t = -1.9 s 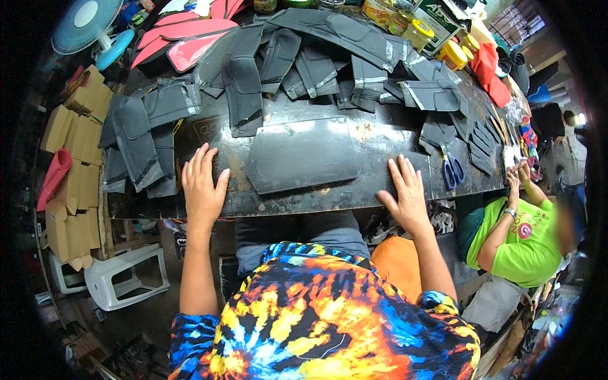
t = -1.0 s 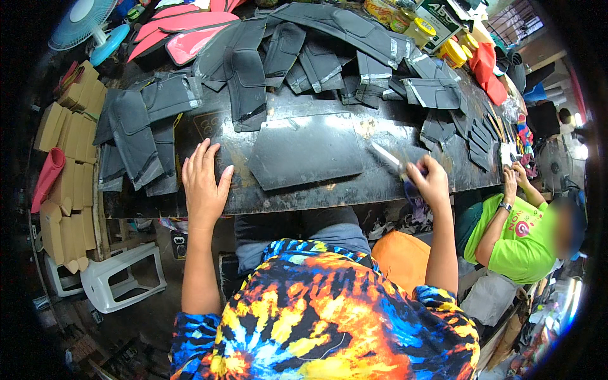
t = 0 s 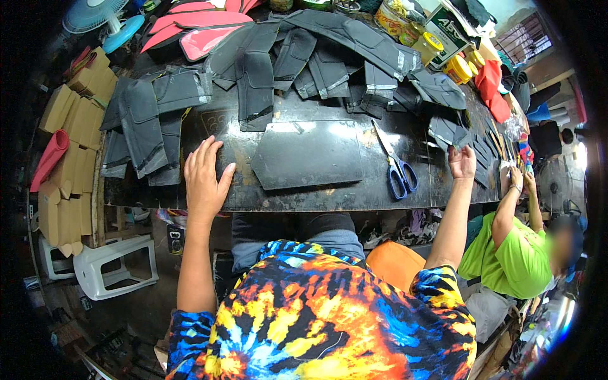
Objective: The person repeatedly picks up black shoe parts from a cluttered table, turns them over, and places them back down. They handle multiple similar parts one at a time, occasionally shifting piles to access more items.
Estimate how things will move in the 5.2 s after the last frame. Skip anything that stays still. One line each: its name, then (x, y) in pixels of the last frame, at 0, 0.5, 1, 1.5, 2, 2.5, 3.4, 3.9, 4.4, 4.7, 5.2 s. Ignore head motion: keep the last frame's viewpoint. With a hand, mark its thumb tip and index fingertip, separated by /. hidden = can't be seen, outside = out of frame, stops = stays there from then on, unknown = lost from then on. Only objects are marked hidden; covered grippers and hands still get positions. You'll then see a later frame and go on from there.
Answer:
black shoe part 1: (447, 133) (437, 128) (439, 127) (437, 130) (438, 129) (453, 130) (439, 153) (420, 157) (389, 118) stops
black shoe part 2: hidden hidden hidden hidden hidden hidden (440, 188) (440, 188) (416, 168) (401, 164) (397, 169)
right hand: (466, 144)/(461, 140) (457, 118)/(450, 117) (454, 117)/(448, 115) (450, 115)/(446, 112) (449, 113)/(448, 109) (456, 115)/(457, 110) (454, 166)/(454, 154) (451, 173)/(454, 146) (428, 163)/(436, 141) (422, 163)/(428, 141) (453, 163)/(485, 147)

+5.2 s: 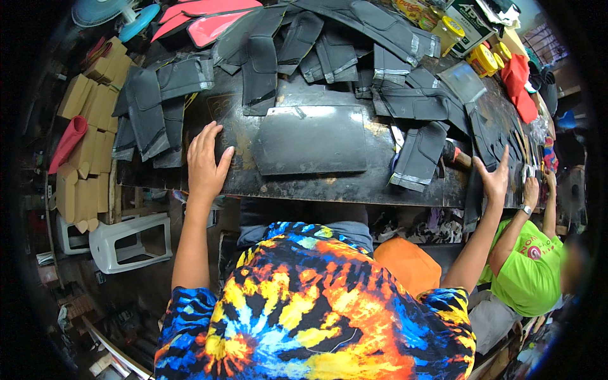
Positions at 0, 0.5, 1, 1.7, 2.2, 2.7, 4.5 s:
black shoe part 1: (410, 103) (410, 103) (410, 103) (410, 103) (400, 108) (399, 108) (395, 104)
black shoe part 3: (481, 152) (479, 146) (507, 85) (467, 90) stops
right hand: (475, 157)/(507, 142) (471, 155)/(494, 139) (503, 115)/(521, 101) (435, 127)/(434, 81) (426, 141)/(429, 95) (427, 129)/(428, 95) (436, 117)/(442, 103)

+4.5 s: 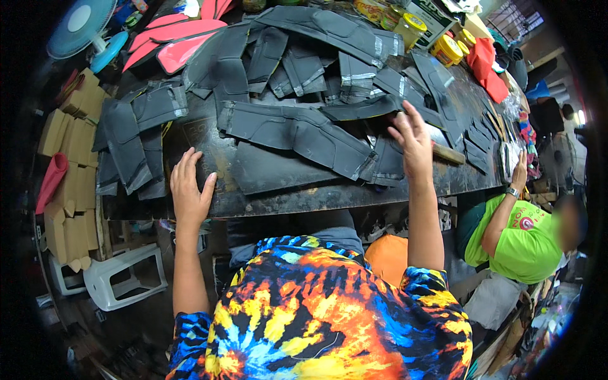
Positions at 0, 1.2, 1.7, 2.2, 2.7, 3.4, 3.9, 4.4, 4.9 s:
black shoe part 2: (388, 160) (395, 140) (394, 141) (472, 88) (421, 74) (441, 97) stops
left hand: (213, 174)/(198, 153) (214, 174)/(199, 153) (214, 173)/(199, 153) (215, 173)/(200, 154) (219, 174)/(203, 153) (248, 166)/(230, 145) (249, 166)/(231, 145) (246, 170)/(231, 149) (107, 133)/(91, 127)
right hand: (402, 115)/(407, 101) (407, 121)/(425, 106) (409, 122)/(421, 106) (485, 94)/(488, 78) (420, 72)/(427, 57) (148, 97)/(155, 69) (214, 73)/(208, 42) (311, 172)/(306, 157) (279, 193)/(277, 182)

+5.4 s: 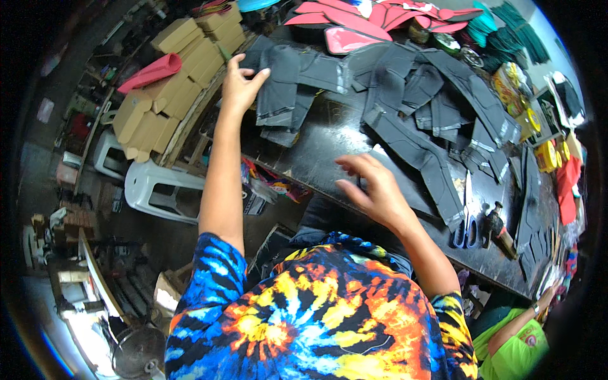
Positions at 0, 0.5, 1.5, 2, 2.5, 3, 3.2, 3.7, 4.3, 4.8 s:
black shoe part 4: (425, 160) (413, 143) (402, 171) (402, 171) (402, 171) (405, 168) (398, 162) (394, 164) (431, 165) (430, 187)
black shoe part 5: (389, 78) (389, 78) (472, 77) (539, 197) (526, 199) stops
black shoe part 6: (278, 81) (278, 81) (278, 81) (278, 81) (278, 81) (278, 81) (278, 81) (274, 81) (317, 71) (362, 150)
left hand: (270, 72)/(241, 58) (364, 143)/(365, 115) (349, 127)/(338, 106) (343, 129)/(332, 107) (346, 133)/(336, 109) (345, 131)/(336, 98) (262, 62)/(233, 44) (271, 69)/(247, 56) (300, 57)/(291, 27) (346, 156)/(345, 133)
right hand: (344, 185)/(343, 166) (411, 158)/(419, 129) (475, 86)/(481, 66) (545, 207)/(550, 197) (536, 197)/(543, 192) (403, 193)/(423, 149) (400, 193)/(422, 150) (399, 190)/(420, 149) (421, 194)/(458, 155) (443, 207)/(457, 177)

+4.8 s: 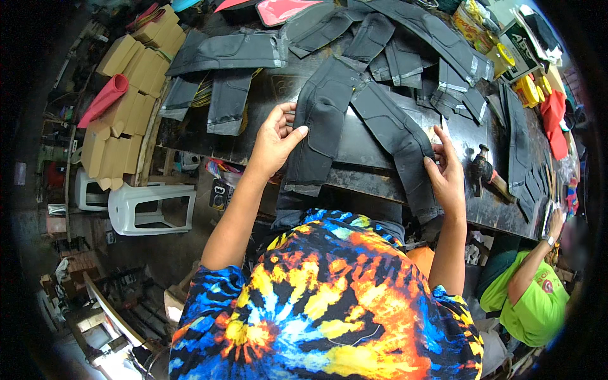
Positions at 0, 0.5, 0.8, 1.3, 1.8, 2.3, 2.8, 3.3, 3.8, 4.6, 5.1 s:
black shoe part 4: (404, 142) (471, 146) (471, 150) (454, 139) stops
black shoe part 6: (321, 119) (293, 117) (295, 117) (298, 122) (313, 127) (325, 126) (327, 127) (327, 128) (324, 130) (322, 126) (316, 123)
black shoe part 7: (432, 38) (432, 38) (432, 38) (420, 22) (466, 10) (431, 20) (472, 30) (439, 18) (411, 16) (390, 35) (395, 113)
left hand: (305, 128)/(300, 105) (272, 117)/(271, 96) (272, 122)/(267, 96) (273, 118)/(270, 98) (291, 128)/(278, 101) (303, 130)/(289, 101) (307, 131)/(293, 102) (304, 131)/(290, 102) (303, 129)/(288, 101) stops
right hand: (426, 162)/(435, 126) (494, 177)/(484, 146) (494, 144)/(481, 134) (421, 40)/outside (457, 12)/(472, 11) (449, 9)/(453, 7) (490, 30)/(494, 23) (455, 17)/(460, 7) (428, 25)/(436, 8) (401, 33)/(419, 24) (416, 119)/(420, 95)

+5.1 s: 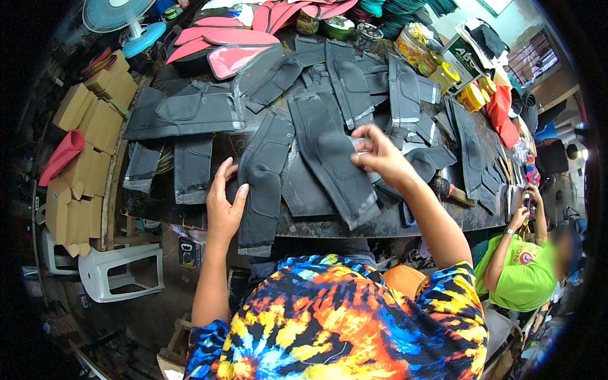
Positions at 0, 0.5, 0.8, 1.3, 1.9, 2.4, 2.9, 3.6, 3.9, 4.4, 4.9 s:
black shoe part 8: (403, 90) (398, 91) (439, 80) (413, 171) (433, 156) (433, 156) (433, 156) (433, 156) hidden hidden hidden
black shoe part 9: (348, 81) (348, 81) (348, 81) (348, 81) (348, 81) (347, 80) (364, 55) (319, 153) stops
black shoe part 10: (426, 89) (426, 89) (426, 89) (426, 89) (426, 89) (426, 89) (426, 89) (426, 89) (380, 93) (446, 116) (425, 172)
right hand: (353, 156)/(354, 132) (393, 88)/(417, 77) (445, 84)/(449, 66) (415, 189)/(418, 172) (410, 193)/(415, 178) (346, 85)/(363, 63) (375, 59)/(373, 53) (360, 141)/(362, 130) (389, 102)/(386, 94) (468, 116)/(472, 108) (448, 174)/(453, 167)

